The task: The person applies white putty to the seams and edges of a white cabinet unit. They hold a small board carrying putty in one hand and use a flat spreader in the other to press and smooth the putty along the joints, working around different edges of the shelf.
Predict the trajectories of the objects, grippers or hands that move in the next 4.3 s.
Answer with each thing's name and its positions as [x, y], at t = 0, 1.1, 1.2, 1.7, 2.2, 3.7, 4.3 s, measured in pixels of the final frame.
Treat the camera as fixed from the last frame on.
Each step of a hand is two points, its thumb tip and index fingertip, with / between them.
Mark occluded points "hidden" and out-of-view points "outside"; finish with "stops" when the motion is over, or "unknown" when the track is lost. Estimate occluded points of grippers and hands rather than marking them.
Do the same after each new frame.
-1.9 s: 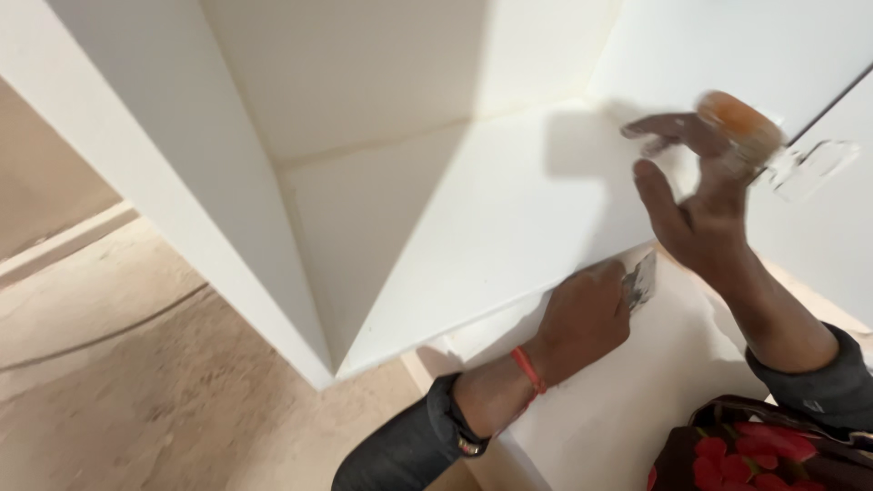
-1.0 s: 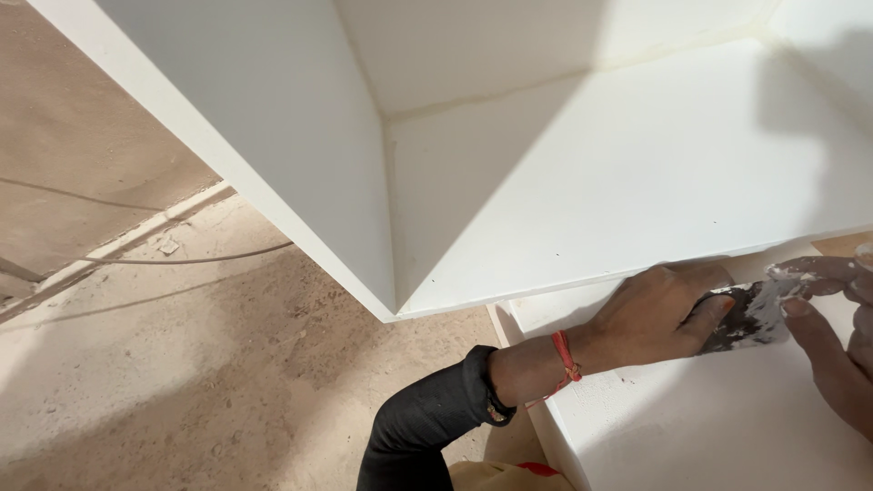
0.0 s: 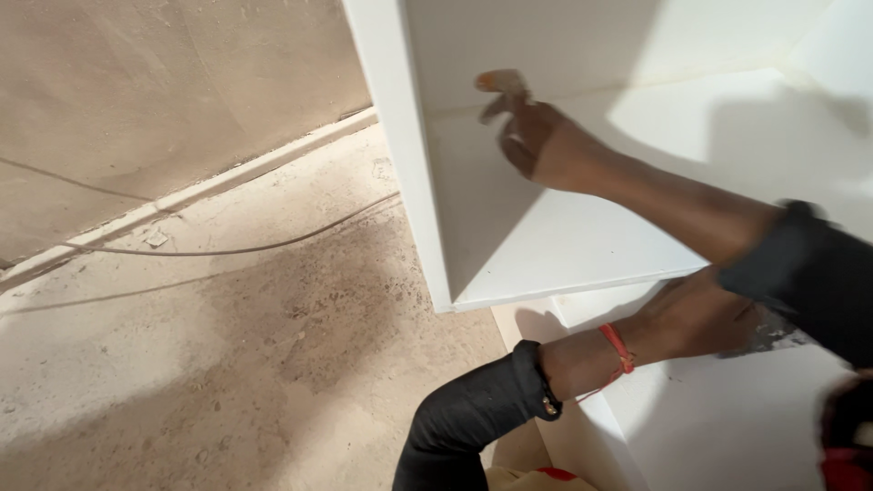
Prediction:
flat metal putty scraper: [764, 331] [799, 291] [800, 291] [792, 306] [783, 323] [806, 333] [804, 338]
left hand: [755, 314]/[739, 322] [742, 331]/[732, 333] [742, 331]/[732, 333] [741, 327]/[731, 326] [766, 306]/[757, 294] [790, 313]/[787, 298] [790, 318]/[785, 303]
right hand: [518, 138]/[495, 87] [455, 129]/[447, 109] [451, 129]/[445, 107] [459, 126]/[453, 113] [677, 94]/[680, 84] [865, 93]/[871, 67] outside

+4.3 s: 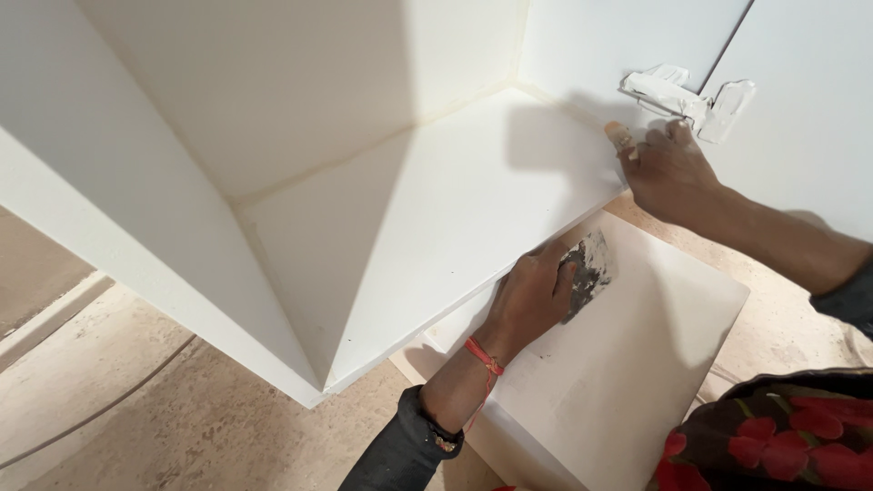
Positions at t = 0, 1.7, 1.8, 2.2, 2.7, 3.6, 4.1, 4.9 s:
flat metal putty scraper: [585, 273] [612, 246] [611, 251] [532, 333] [510, 349] [526, 349] stops
left hand: [572, 263]/[567, 254] [598, 245]/[598, 223] [597, 248]/[600, 218] [514, 324]/[522, 321] [488, 340]/[495, 340] [496, 335]/[502, 333] stops

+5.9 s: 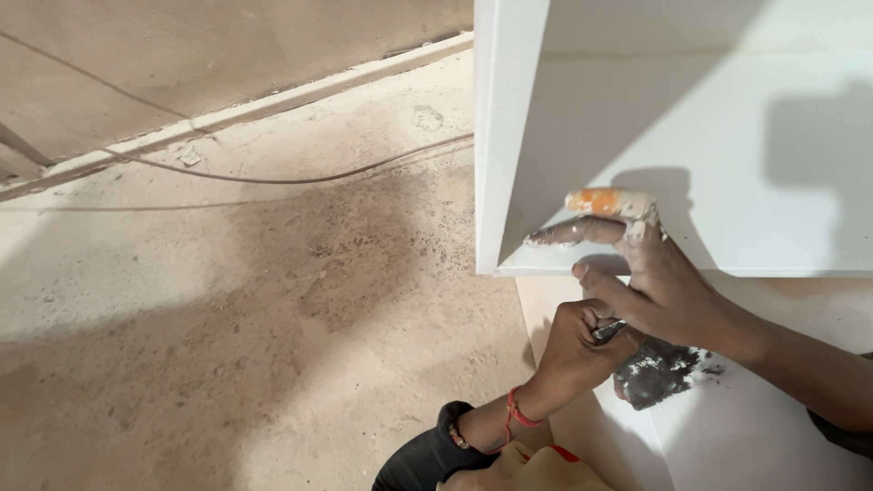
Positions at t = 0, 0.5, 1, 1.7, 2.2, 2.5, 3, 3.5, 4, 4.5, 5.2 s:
flat metal putty scraper: [662, 370] [657, 382] [647, 352] [651, 357] [655, 354] [656, 354] [656, 353] [654, 353] [654, 353] [658, 353] [768, 382]
left hand: [639, 333]/[647, 331] [627, 347]/[626, 322] [629, 337]/[637, 342] [627, 333]/[631, 336] [627, 331]/[632, 335] [629, 331]/[633, 337] [628, 330]/[635, 334] [630, 329]/[632, 334] [629, 328]/[632, 334] [637, 327]/[647, 333] [748, 358]/[752, 366]
right hand: [578, 269]/[580, 202] [563, 333]/[537, 299] [672, 442]/[634, 400] [716, 262]/[693, 230] [715, 255]/[718, 211] [696, 279]/[678, 235] [716, 253]/[705, 217] [722, 256]/[699, 231] [723, 253]/[712, 224] [806, 230]/[787, 207] outside

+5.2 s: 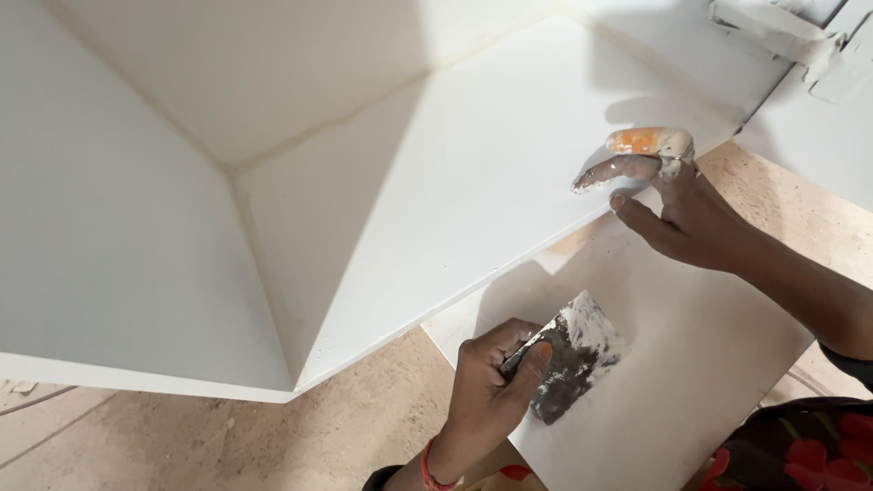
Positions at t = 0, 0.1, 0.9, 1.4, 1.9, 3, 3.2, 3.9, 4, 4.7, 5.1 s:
flat metal putty scraper: [569, 356] [568, 354] [549, 355] stops
left hand: [545, 344]/[554, 346] [544, 342]/[554, 347] [525, 346]/[529, 345] stops
right hand: [618, 202]/[591, 185] [619, 199]/[589, 182] [598, 325]/[605, 316] [606, 327]/[593, 321] [615, 210]/[603, 179] [607, 212]/[617, 168] [608, 214]/[608, 167] [611, 217]/[603, 175] [606, 220]/[598, 177] [607, 219]/[593, 179] [612, 212]/[609, 181]

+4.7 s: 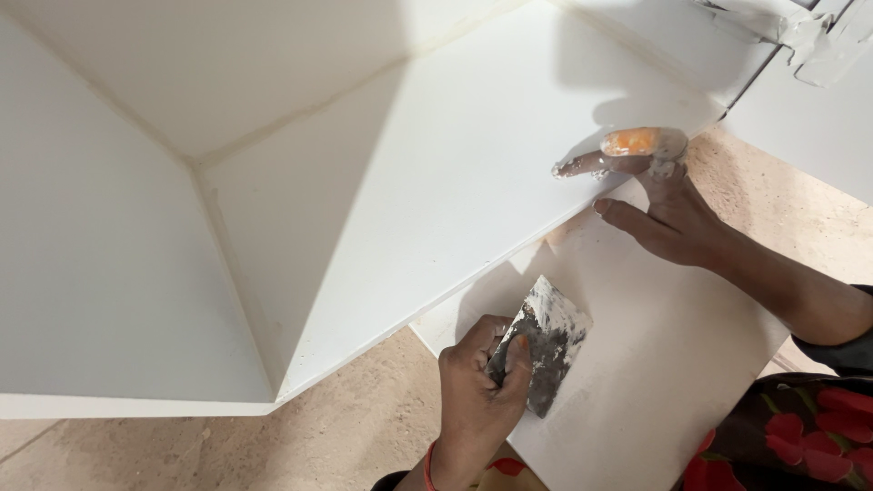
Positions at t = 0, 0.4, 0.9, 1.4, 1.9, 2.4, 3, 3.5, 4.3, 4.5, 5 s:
flat metal putty scraper: [544, 344] [545, 345] [545, 346] [543, 351] [538, 361] [552, 348] [540, 359] [539, 349] stops
left hand: [523, 339]/[526, 339] [523, 340]/[528, 339] [524, 341]/[527, 338] [523, 348]/[522, 324] [515, 359]/[514, 339] [528, 343]/[526, 334] [522, 346]/[527, 342] stops
right hand: [601, 207]/[586, 166] [606, 199]/[601, 169] [626, 186]/[631, 150] [396, 308]/[352, 273] [377, 369]/[313, 284] [521, 293]/[480, 268] [543, 309]/[513, 268] [555, 281]/[546, 223] [740, 116]/[757, 93] [753, 123]/[749, 96] [777, 130]/[750, 82]

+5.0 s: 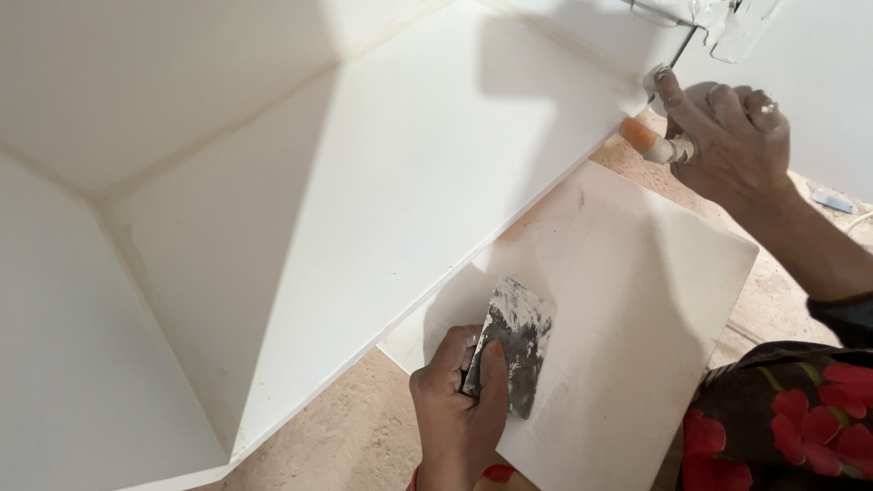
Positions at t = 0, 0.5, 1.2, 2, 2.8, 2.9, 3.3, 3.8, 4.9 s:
flat metal putty scraper: [514, 345] [516, 346] [519, 345] [518, 345] [517, 347] [517, 347] [517, 344] [520, 340] [542, 389]
left hand: [492, 344]/[495, 345] [492, 345]/[496, 345] [495, 346]/[501, 345] [496, 345]/[500, 348] [497, 345]/[504, 347] [497, 344]/[505, 346] [499, 345]/[506, 346] [502, 341]/[504, 340] [531, 348]/[517, 328]
right hand: [687, 115]/[661, 75] [690, 130]/[659, 88] [695, 139]/[656, 80] [689, 116]/[653, 81] [672, 120]/[647, 90] [666, 115]/[653, 94] [658, 114]/[662, 91] [575, 216]/[570, 191] [412, 426]/[356, 382]

